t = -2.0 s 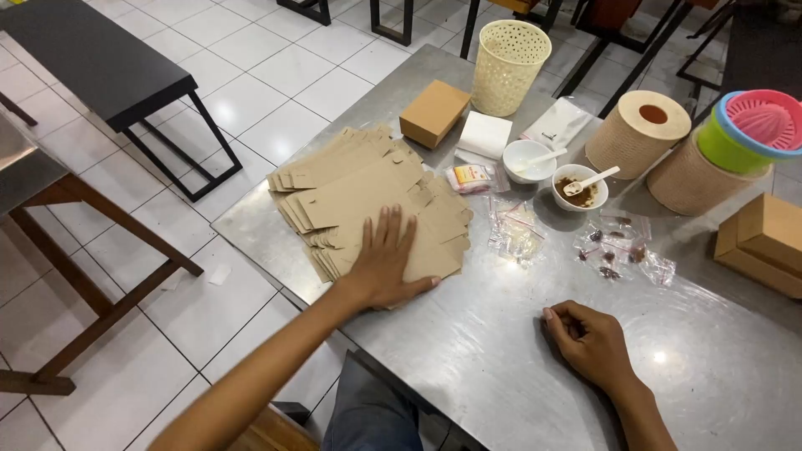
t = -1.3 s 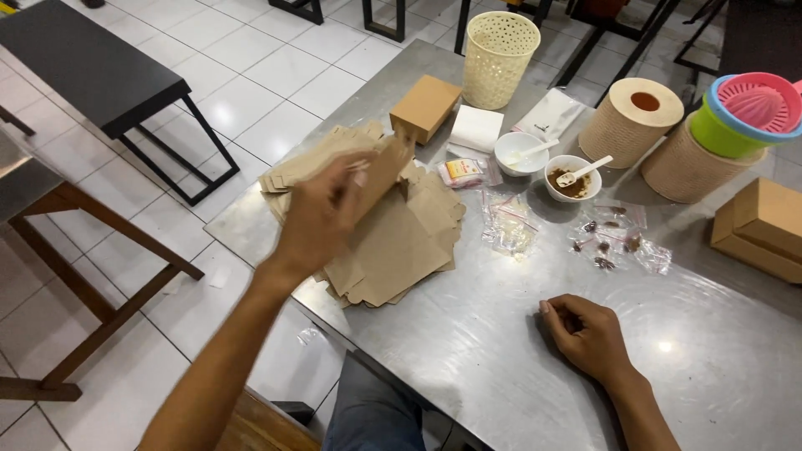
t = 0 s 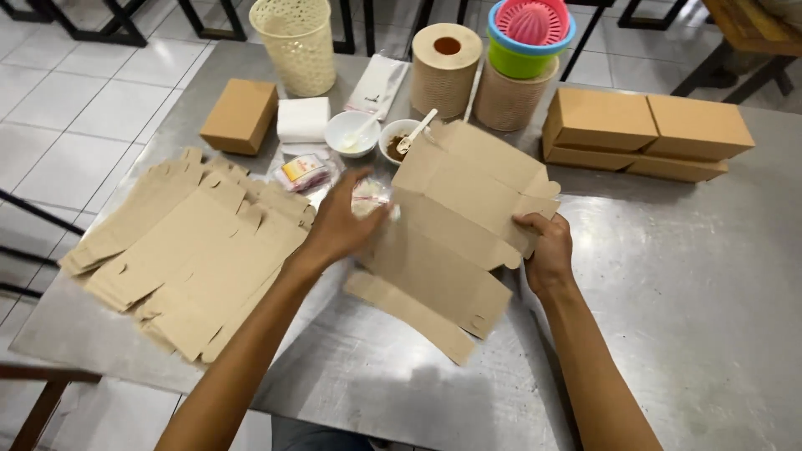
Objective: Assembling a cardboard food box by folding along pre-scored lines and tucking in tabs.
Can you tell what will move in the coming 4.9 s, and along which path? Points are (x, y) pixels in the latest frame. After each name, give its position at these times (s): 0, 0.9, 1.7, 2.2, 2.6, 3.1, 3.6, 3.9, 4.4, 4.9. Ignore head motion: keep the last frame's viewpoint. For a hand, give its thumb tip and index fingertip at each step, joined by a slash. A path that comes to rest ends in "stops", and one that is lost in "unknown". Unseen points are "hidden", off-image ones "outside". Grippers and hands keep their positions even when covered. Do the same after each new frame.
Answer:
flat die-cut cardboard box blank: (454, 232) (435, 275) (429, 280) (426, 287) (423, 294) (426, 303) (424, 301) (420, 301) (413, 300) (413, 300)
left hand: (386, 207)/(372, 167) (369, 249)/(370, 248) (484, 312)/(479, 240) (480, 323)/(474, 250) (476, 332)/(471, 263) (477, 355)/(475, 266) (476, 356)/(476, 265) (475, 356)/(475, 265) (459, 364)/(471, 255) (477, 350)/(487, 282)
right hand: (521, 217)/(520, 207) (514, 223)/(516, 202) (525, 254)/(527, 256) (524, 268)/(526, 273) (524, 262)/(524, 258) (532, 260)/(529, 247) (533, 265)/(529, 232) (509, 280)/(514, 236) (493, 286)/(495, 257) (484, 329)/(497, 241)

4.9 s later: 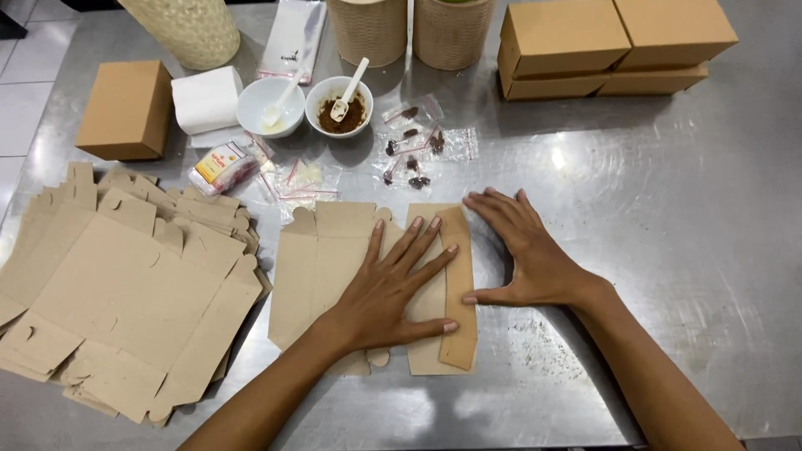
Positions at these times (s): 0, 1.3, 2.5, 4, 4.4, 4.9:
left hand: (458, 330)/(458, 251) (453, 297)/(451, 240) stops
right hand: (463, 304)/(462, 202) (461, 261)/(463, 188) (463, 246)/(484, 214) (458, 298)/(476, 228) (462, 253)/(483, 215) (455, 268)/(455, 212)

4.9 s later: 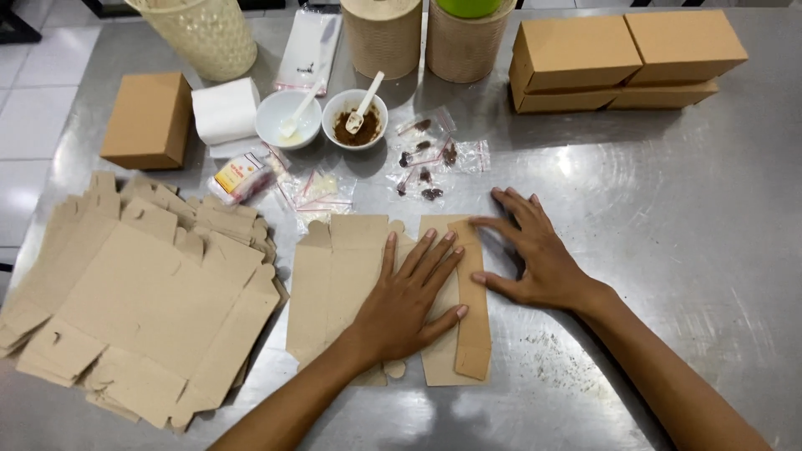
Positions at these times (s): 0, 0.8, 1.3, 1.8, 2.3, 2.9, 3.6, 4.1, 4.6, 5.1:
flat die-cut cardboard box blank: (392, 299) (393, 298) (392, 300) (392, 301) (430, 265) (439, 283) (425, 315) (418, 316) stops
left hand: (466, 309)/(464, 251) (465, 308)/(459, 244) (462, 307)/(458, 250) (467, 311)/(451, 242) (380, 247)/(349, 186) (284, 335)/(282, 312) (474, 341)/(482, 273) (464, 345)/(479, 279) (502, 352)/(486, 268) (464, 251)/(449, 215)
right hand: (469, 279)/(469, 223) (474, 338)/(461, 236) (473, 269)/(474, 215) (457, 292)/(471, 236) (546, 234)/(535, 208) (553, 309)/(562, 284) (513, 307)/(483, 281) (531, 267)/(524, 274) (539, 322)/(536, 327) (525, 303)/(529, 305)

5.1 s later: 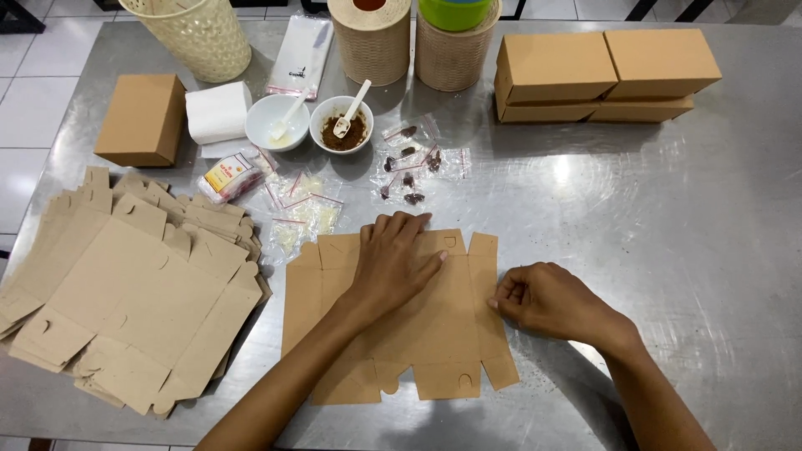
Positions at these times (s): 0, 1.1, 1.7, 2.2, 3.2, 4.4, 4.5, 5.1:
flat die-cut cardboard box blank: (395, 314) (395, 320) (397, 325) (396, 323) (382, 322) stops
left hand: (442, 256)/(430, 220) (435, 259)/(430, 227) (430, 258)/(444, 245) (430, 264)/(439, 248) (468, 359)/(453, 252) (456, 361)/(456, 254) stops
right hand: (497, 307)/(501, 309) (491, 282)/(500, 286) (502, 271)/(499, 249) (490, 279)/(485, 270) (469, 296)/(456, 236) (463, 376)/(444, 247) (464, 365)/(445, 243) (464, 268)/(464, 209)

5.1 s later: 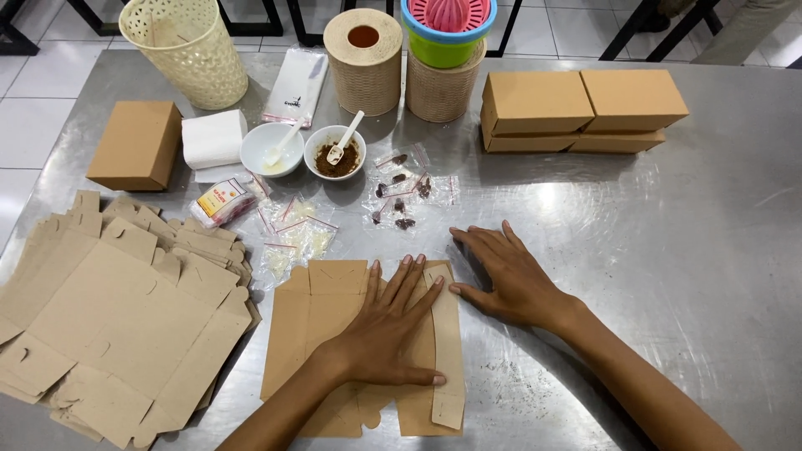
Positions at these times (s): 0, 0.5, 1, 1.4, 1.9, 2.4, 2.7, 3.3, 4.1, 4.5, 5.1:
right hand: (452, 290)/(451, 232) (451, 325)/(446, 241) (452, 383)/(430, 262) (449, 382)/(425, 262) (449, 318)/(451, 226) (451, 310)/(453, 225) (450, 350)/(441, 243) (450, 396)/(423, 275) (454, 295)/(462, 217) (454, 307)/(458, 224) (448, 399)/(425, 263)

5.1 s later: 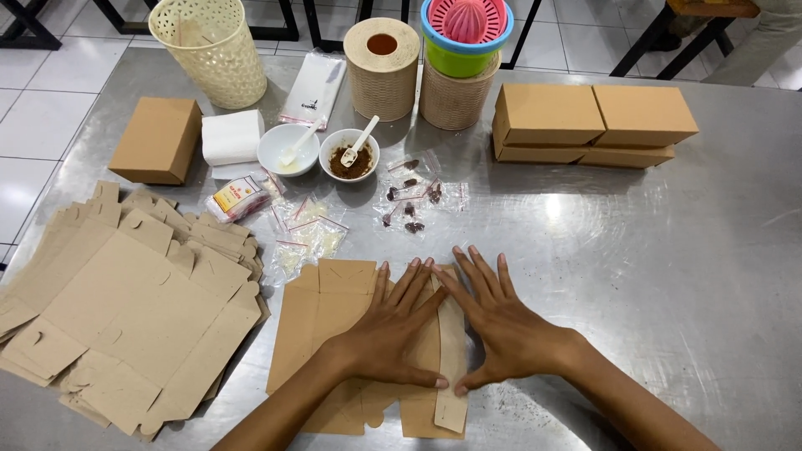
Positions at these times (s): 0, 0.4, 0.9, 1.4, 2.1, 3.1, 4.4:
flat die-cut cardboard box blank: (373, 346) (373, 347) (373, 347) (371, 347) (420, 368) (394, 325) (392, 323)
left hand: (446, 389)/(452, 282) (447, 389)/(450, 280) (445, 391)/(435, 269) (450, 397)/(429, 267) (377, 375)/(415, 285) (478, 323)/(485, 253) (474, 325)/(482, 307)
right hand: (451, 402)/(434, 266) (452, 356)/(443, 248) (454, 294)/(453, 232) (467, 337)/(440, 309) (517, 342)/(533, 318) (492, 284)/(489, 269) (482, 286)/(490, 279)

